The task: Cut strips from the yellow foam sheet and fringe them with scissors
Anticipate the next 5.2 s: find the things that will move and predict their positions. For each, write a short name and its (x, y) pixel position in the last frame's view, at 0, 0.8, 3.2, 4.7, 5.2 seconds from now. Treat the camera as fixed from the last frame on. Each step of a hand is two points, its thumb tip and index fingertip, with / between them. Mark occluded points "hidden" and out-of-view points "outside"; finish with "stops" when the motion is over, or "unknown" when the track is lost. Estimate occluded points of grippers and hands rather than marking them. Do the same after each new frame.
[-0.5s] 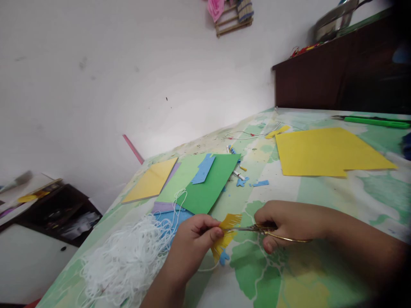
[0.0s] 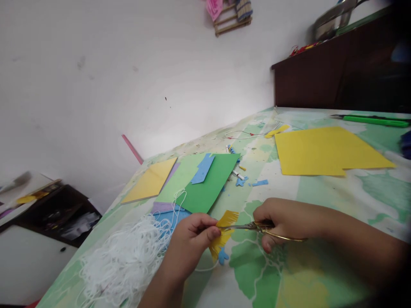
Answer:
gold-handled scissors: (254, 226) (256, 230) (319, 142) (333, 160) (321, 160)
fringed yellow foam strip: (222, 234) (222, 238) (258, 172) stops
left hand: (218, 229)/(218, 227) (219, 231)/(217, 229) outside unknown
right hand: (264, 250)/(272, 236) (268, 255)/(276, 239) (315, 138)/(306, 153) (347, 163)/(341, 161) (326, 169)/(329, 165)

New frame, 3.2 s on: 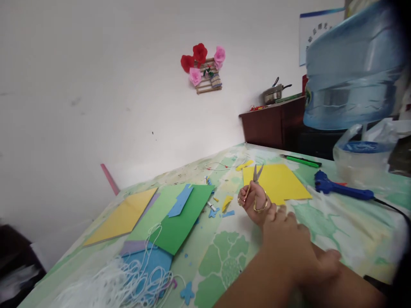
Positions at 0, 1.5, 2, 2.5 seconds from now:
gold-handled scissors: (254, 184) (276, 193) (269, 193) (270, 198)
large yellow foam sheet: (277, 182) (277, 182) (277, 182) (263, 182)
right hand: (252, 181)/(248, 191) (284, 196)/(281, 194) (273, 200)/(274, 197) (276, 202)/(275, 204)

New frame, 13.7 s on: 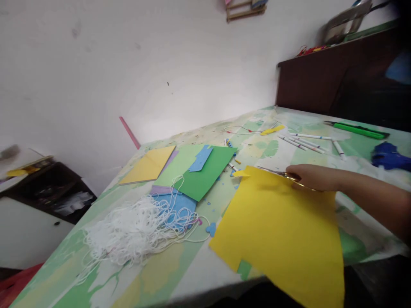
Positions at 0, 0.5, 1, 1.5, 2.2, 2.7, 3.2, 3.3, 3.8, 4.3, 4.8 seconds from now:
gold-handled scissors: (286, 175) (300, 146) (311, 181) (277, 178) (265, 187) (245, 190) (236, 204) (237, 204) (236, 207) stops
large yellow foam sheet: (286, 231) (313, 196) (310, 189) stops
plain yellow foam strip: hidden hidden (249, 201) (224, 206) (212, 204) (213, 206) (211, 203) (215, 204) (216, 210) stops
right hand: (296, 182)/(296, 184) (299, 154)/(308, 150) (321, 186)/(322, 184) (285, 182)/(290, 184) (278, 194)/(282, 194) (247, 205)/(253, 196) (237, 229)/(246, 214) (237, 227)/(247, 214) (240, 233)/(247, 217) (239, 232)/(245, 217) (240, 235)/(245, 218)

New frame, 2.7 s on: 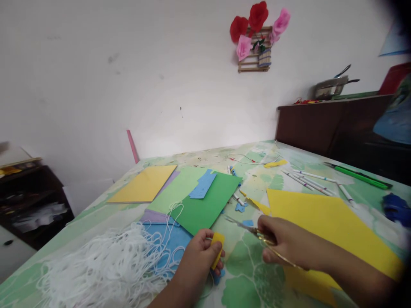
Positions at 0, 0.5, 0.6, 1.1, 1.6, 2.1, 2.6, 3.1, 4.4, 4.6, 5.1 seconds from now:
gold-handled scissors: (256, 232) (244, 249) (246, 248) (246, 254) (245, 253) (246, 256) stops
plain yellow foam strip: (218, 248) (217, 244) (222, 246) (222, 256) (224, 251) (226, 255) (229, 263) (228, 269) (229, 266) stops
left hand: (223, 241)/(219, 241) (221, 235)/(223, 243) (224, 237)/(228, 250) (227, 241)/(228, 255) (226, 244)/(229, 252) (232, 246)/(231, 257) (235, 249)/(235, 260) (235, 249)/(236, 263) (230, 249)/(235, 262) stops
right hand: (261, 254)/(266, 241) (248, 288)/(257, 265) (249, 285)/(258, 265) (254, 297)/(259, 269) (252, 295)/(256, 269) (256, 301)/(258, 271) (259, 304)/(258, 271) (250, 283)/(257, 271) (251, 281)/(259, 271) (254, 289)/(261, 268) (254, 292)/(258, 269)

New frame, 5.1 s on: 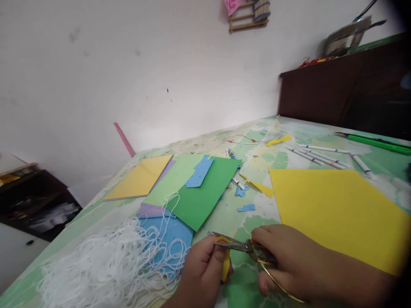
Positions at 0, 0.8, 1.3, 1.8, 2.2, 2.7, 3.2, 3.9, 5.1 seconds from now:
gold-handled scissors: (248, 247) (248, 246) (241, 232) (262, 216) (284, 198) (249, 224) (236, 234) (241, 242) (243, 241)
plain yellow foam strip: (226, 260) (223, 264) (208, 233) (235, 258) (238, 216) (211, 223) (210, 229) (214, 227) (213, 226)
left hand: (227, 242)/(233, 257) (229, 240)/(235, 251) (220, 217)/(219, 229) (245, 257)/(250, 269) (246, 236)/(249, 230) (222, 223)/(223, 221) (225, 226)/(227, 232) (228, 224)/(229, 232) (225, 222)/(230, 227)
right hand: (257, 288)/(261, 258) (254, 280)/(262, 261) (238, 263)/(250, 263) (243, 233)/(252, 230) (256, 206)/(262, 210) (241, 236)/(253, 240) (232, 257)/(239, 254) (231, 259)/(237, 254) (232, 259)/(241, 254)

